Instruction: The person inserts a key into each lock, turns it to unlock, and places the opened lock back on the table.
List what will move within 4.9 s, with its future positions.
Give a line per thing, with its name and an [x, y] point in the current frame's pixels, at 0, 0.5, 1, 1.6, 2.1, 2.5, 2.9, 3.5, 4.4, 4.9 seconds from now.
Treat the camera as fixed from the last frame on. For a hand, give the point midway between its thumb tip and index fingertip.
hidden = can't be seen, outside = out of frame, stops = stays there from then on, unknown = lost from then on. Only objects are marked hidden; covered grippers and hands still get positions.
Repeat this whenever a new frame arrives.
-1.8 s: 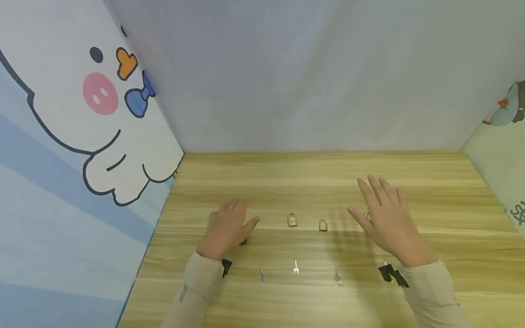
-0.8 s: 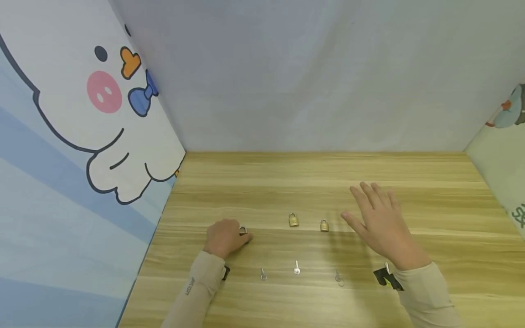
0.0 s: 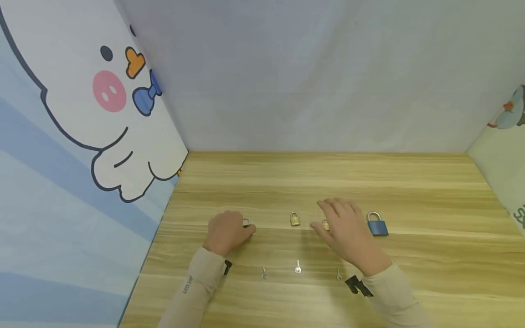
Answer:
black padlock: [246, 225] [251, 222] [251, 220] [252, 221] [252, 221] [253, 222] stops
small silver key: [265, 273] [265, 273] [265, 273] [265, 273] [265, 273] [263, 268] [262, 268] [265, 250] [262, 237] [260, 236]
left hand: [244, 227] [247, 223] [248, 221] [249, 222] stops
right hand: [311, 211] [285, 236] [266, 260] [265, 267] [265, 266] [264, 266] [261, 266] [262, 247] [260, 233] [257, 235]

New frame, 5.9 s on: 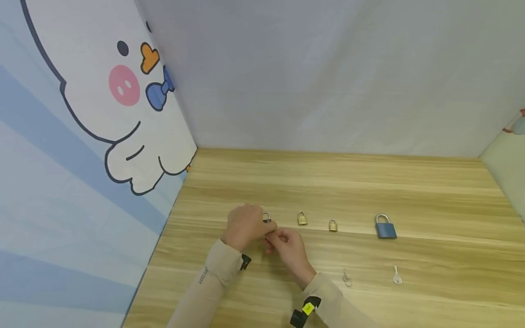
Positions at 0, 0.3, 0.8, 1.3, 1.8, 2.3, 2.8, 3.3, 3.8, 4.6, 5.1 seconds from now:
right hand: [263, 231] [263, 229] [262, 230] [261, 233] [271, 228] [288, 217] [288, 217] [280, 223] [281, 228] stops

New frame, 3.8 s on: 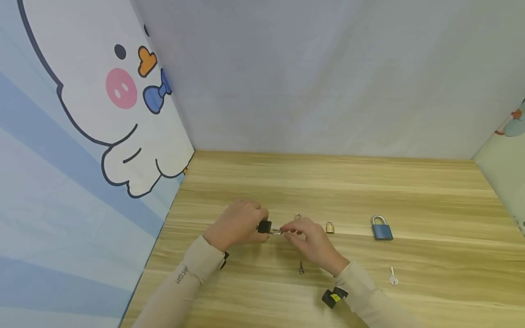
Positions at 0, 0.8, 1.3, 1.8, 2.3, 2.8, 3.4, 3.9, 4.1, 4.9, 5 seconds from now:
black padlock: [266, 227] [265, 223] [264, 227] [260, 223] [259, 227] [256, 231] stops
left hand: [261, 225] [259, 224] [255, 226] [253, 224] [252, 227] [250, 230] [249, 232] [252, 233] [256, 228] [291, 219] [293, 219]
right hand: [278, 229] [279, 231] [280, 230] [281, 229] [282, 230] [285, 230] [299, 229] [306, 231] [309, 233] [313, 237] [313, 238]

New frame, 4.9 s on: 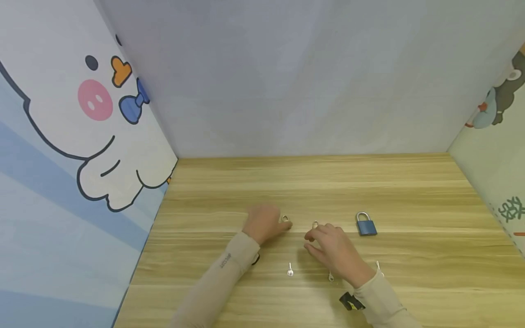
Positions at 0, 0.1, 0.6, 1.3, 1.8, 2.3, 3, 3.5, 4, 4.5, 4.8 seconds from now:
shiny silver key: [290, 270] [290, 270] [290, 270] [290, 270] [290, 270] [290, 264] [289, 265] [291, 251] [290, 238] stops
right hand: [300, 238] [299, 239] [299, 240] [295, 252] [289, 264] [290, 265] [286, 263] [287, 247] [287, 235] stops

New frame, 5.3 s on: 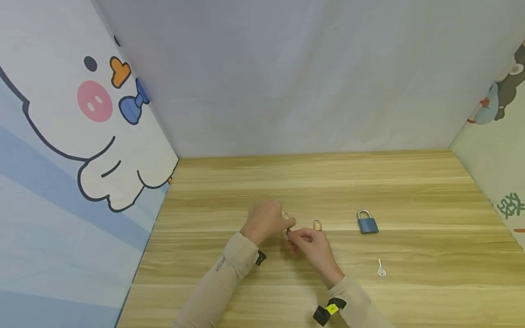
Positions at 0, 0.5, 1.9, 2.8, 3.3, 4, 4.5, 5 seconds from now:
larger brass padlock: [285, 217] [284, 218] [282, 222] [282, 230] stops
shiny silver key: [288, 231] [287, 232] hidden [272, 229] [270, 228] hidden hidden hidden
left hand: [279, 219] [277, 220] [270, 222] [277, 228] [275, 226] [273, 227] stops
right hand: [284, 231] [282, 231] [294, 229] [291, 229] [290, 233] [295, 229] stops

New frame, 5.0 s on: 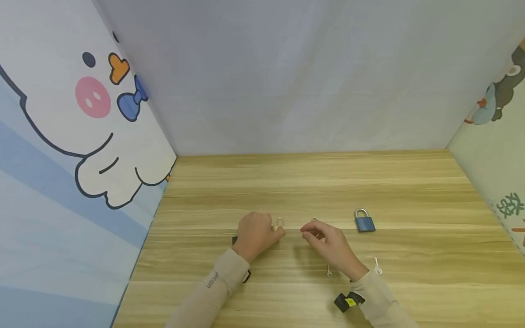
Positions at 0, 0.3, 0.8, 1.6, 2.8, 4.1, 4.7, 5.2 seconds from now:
key with ring: [329, 272] [329, 272] [329, 272] [329, 272] [329, 272] [329, 269] [322, 249] [316, 236]
left hand: [269, 227] [270, 230] [268, 231] [274, 226] [310, 219] [305, 219] stops
right hand: [297, 228] [298, 228] [301, 229] [325, 231] [335, 246] [324, 267] [317, 247] [312, 235]

